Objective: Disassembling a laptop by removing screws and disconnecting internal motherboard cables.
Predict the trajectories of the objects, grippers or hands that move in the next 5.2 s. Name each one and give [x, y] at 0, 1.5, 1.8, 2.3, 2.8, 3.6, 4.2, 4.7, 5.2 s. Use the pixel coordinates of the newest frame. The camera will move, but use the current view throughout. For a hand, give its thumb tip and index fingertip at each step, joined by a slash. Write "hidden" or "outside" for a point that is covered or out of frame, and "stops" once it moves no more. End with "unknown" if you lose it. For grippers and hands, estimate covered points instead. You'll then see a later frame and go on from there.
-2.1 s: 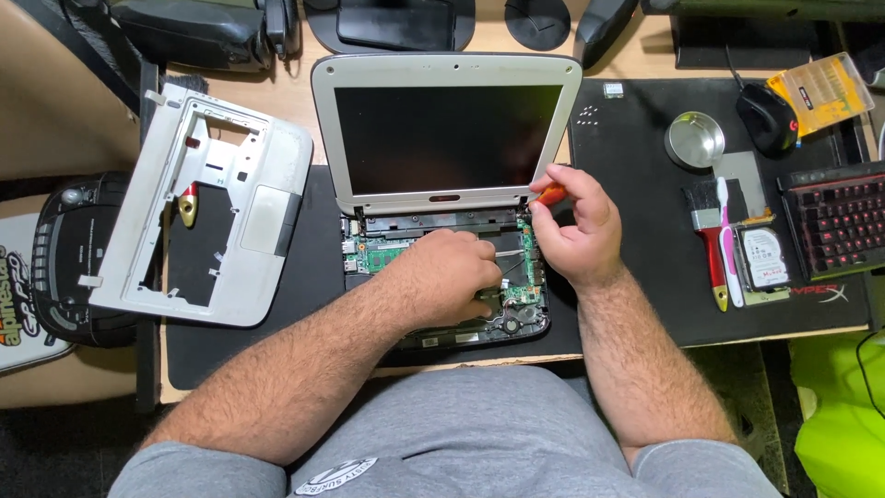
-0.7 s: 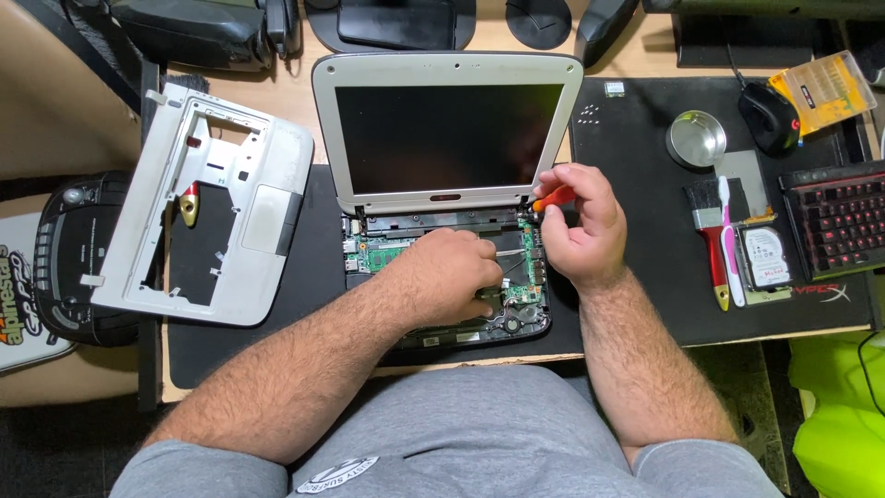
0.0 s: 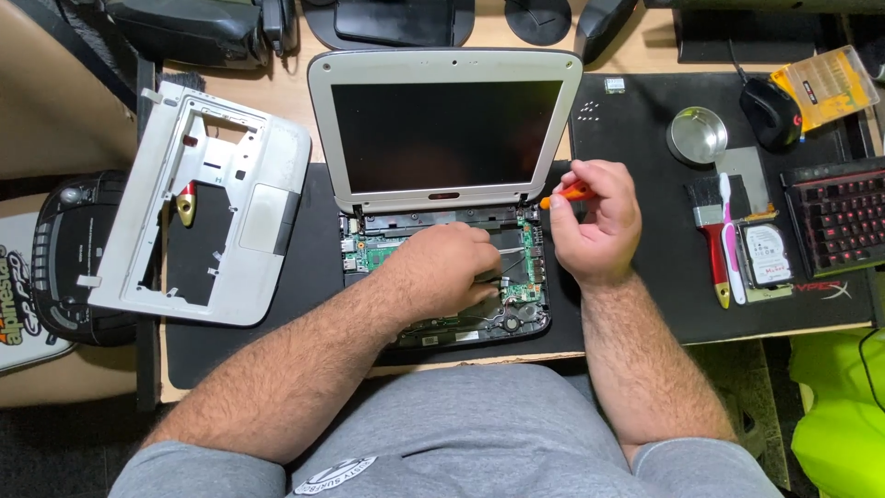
red and orange screwdriver: [564, 196] [551, 202] [550, 203] [550, 200] [549, 200] [550, 205] [550, 206] [561, 205] [556, 215]
left hand: [493, 294]/[489, 269] [493, 301]/[488, 274] [493, 300]/[488, 275] [492, 300]/[488, 275] [492, 301]/[487, 276] [493, 301]/[487, 275] [492, 302]/[486, 276] [500, 284]/[500, 255] [498, 247]/[495, 244]
right hand: [558, 192]/[575, 161] [543, 197]/[545, 179] [544, 199]/[545, 180] [540, 204]/[552, 175] [544, 203]/[548, 184] [541, 206]/[546, 191] [543, 207]/[544, 197] [555, 206]/[572, 196] [548, 221]/[586, 202]

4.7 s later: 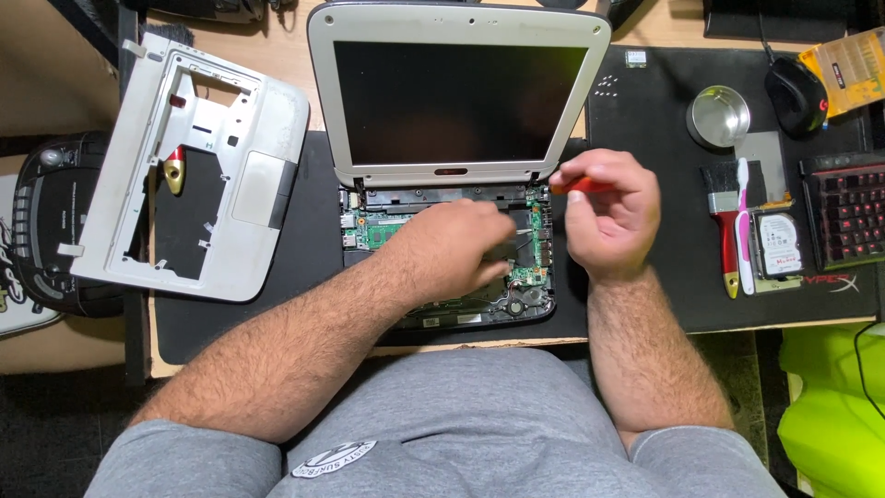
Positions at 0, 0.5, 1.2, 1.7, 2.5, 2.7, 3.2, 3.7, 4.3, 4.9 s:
red and orange screwdriver: [577, 185] [572, 197] [604, 192] [610, 152] [617, 110] [615, 108] [652, 118] [553, 280] [541, 280] [520, 286]
left hand: [506, 267]/[507, 237] [506, 228]/[503, 225] [504, 228]/[508, 224] [504, 224]/[504, 239] [507, 254]/[490, 245] [504, 256]/[480, 249] [467, 243]/[473, 251] [496, 290]/[504, 276] [488, 284]/[501, 269] [488, 284]/[503, 269]
right hand: [570, 187]/[589, 176] [563, 202]/[605, 183] [590, 196]/[635, 176] [517, 225]/[511, 224] [605, 106]/[601, 106] [607, 105]/[603, 104] [631, 108]/[636, 86] [558, 289]/[569, 272] [545, 285]/[549, 270] [517, 301]/[517, 285]

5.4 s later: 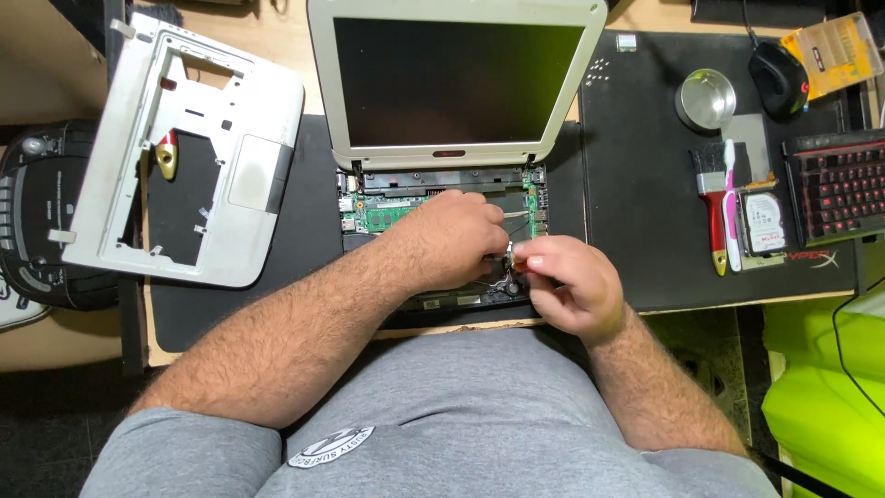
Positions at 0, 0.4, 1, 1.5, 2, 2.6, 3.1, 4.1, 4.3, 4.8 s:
red and orange screwdriver: [523, 264] [536, 256] [523, 263] [528, 254] [533, 257] [540, 260] [530, 264] [561, 262] [586, 253] hidden
right hand: [522, 273]/[526, 261] [521, 261]/[540, 245] [523, 268]/[529, 256] [522, 258]/[529, 237] [528, 257]/[526, 243] [525, 257]/[532, 247] [527, 260]/[525, 252] [537, 249]/[546, 248] [562, 241]/[573, 244] [526, 268]/[528, 259]

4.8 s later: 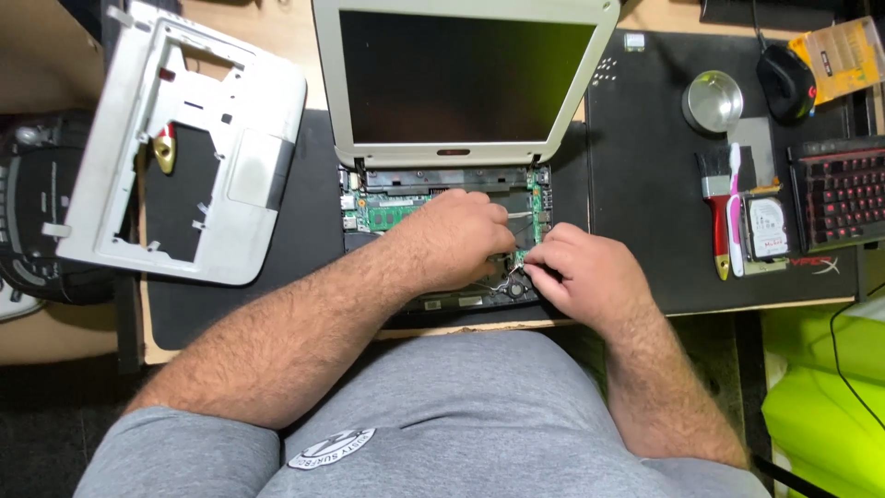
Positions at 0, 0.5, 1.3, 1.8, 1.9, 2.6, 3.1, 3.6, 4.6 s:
red and orange screwdriver: hidden hidden hidden hidden hidden [621, 264] [607, 278] [599, 279] [597, 274]
left hand: [488, 272]/[502, 249] [487, 273]/[501, 251] [487, 267]/[494, 251] [487, 266]/[495, 252] [489, 267]/[496, 251] [510, 275]/[511, 258] [517, 266]/[514, 259] stops
right hand: [529, 270]/[532, 260] [531, 271]/[532, 266] [527, 267]/[531, 267] [530, 267]/[533, 268] [528, 262]/[533, 264] [600, 265]/[609, 254] [566, 266]/[630, 236] [555, 266]/[575, 272] [549, 262]/[568, 271]

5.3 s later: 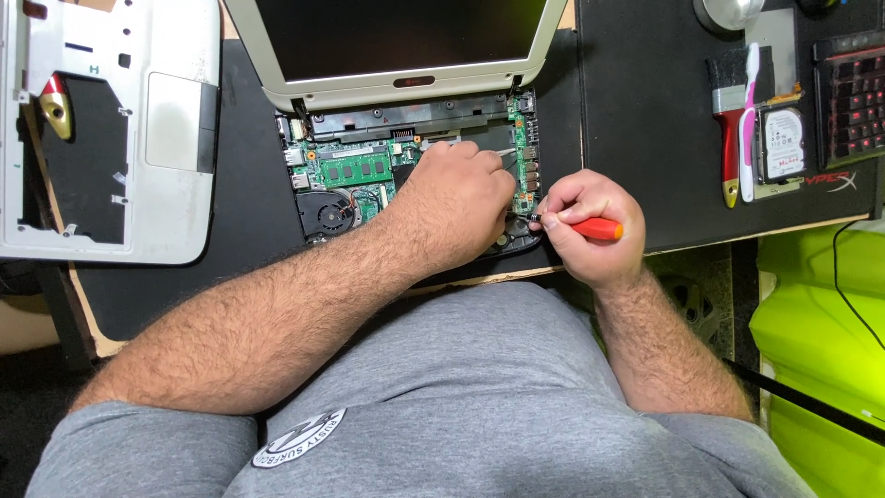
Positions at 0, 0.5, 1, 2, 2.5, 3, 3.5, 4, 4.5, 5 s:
red and orange screwdriver: [590, 228] [589, 234] [583, 239] [590, 210] [607, 210] [582, 218] [579, 229] stops
left hand: [502, 206]/[494, 197] [503, 205]/[493, 198] [504, 205]/[494, 196] [503, 204]/[493, 195] [489, 213]/[486, 217] [496, 220]/[485, 216] [486, 223]/[482, 209] [488, 209]/[485, 203] [485, 211]/[495, 198] [488, 211]/[492, 198]
right hand: [540, 218]/[563, 225] [539, 222]/[559, 229] [538, 228]/[556, 231] [537, 205]/[561, 209] [567, 206]/[593, 204] [540, 224]/[549, 210] [533, 224]/[537, 222] stops

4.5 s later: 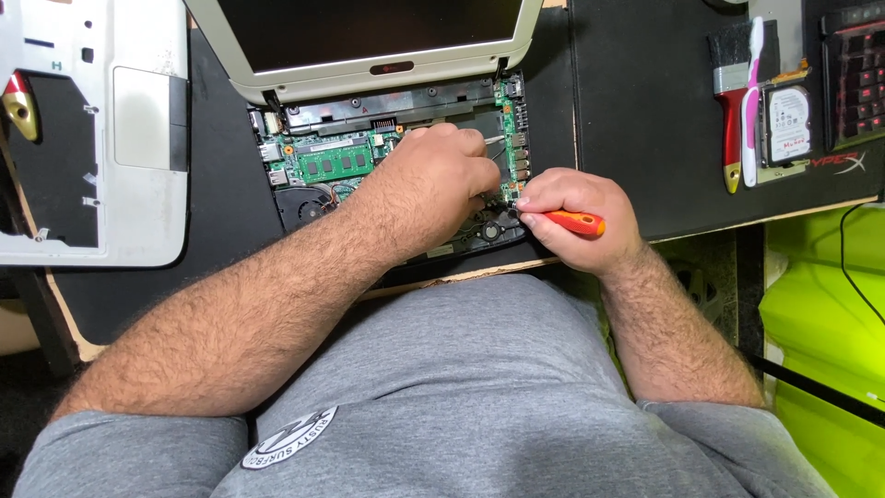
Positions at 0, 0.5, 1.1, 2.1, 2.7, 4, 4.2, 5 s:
red and orange screwdriver: [570, 220] [574, 219] [567, 220] [544, 264] [535, 263] [542, 262] [551, 254] [549, 247]
right hand: [522, 218]/[524, 211] [526, 216]/[528, 211] [518, 215]/[522, 210] [500, 240]/[504, 239] [501, 228]/[501, 227] [502, 236]/[501, 230] [509, 233]/[509, 229] [506, 230]/[512, 227]

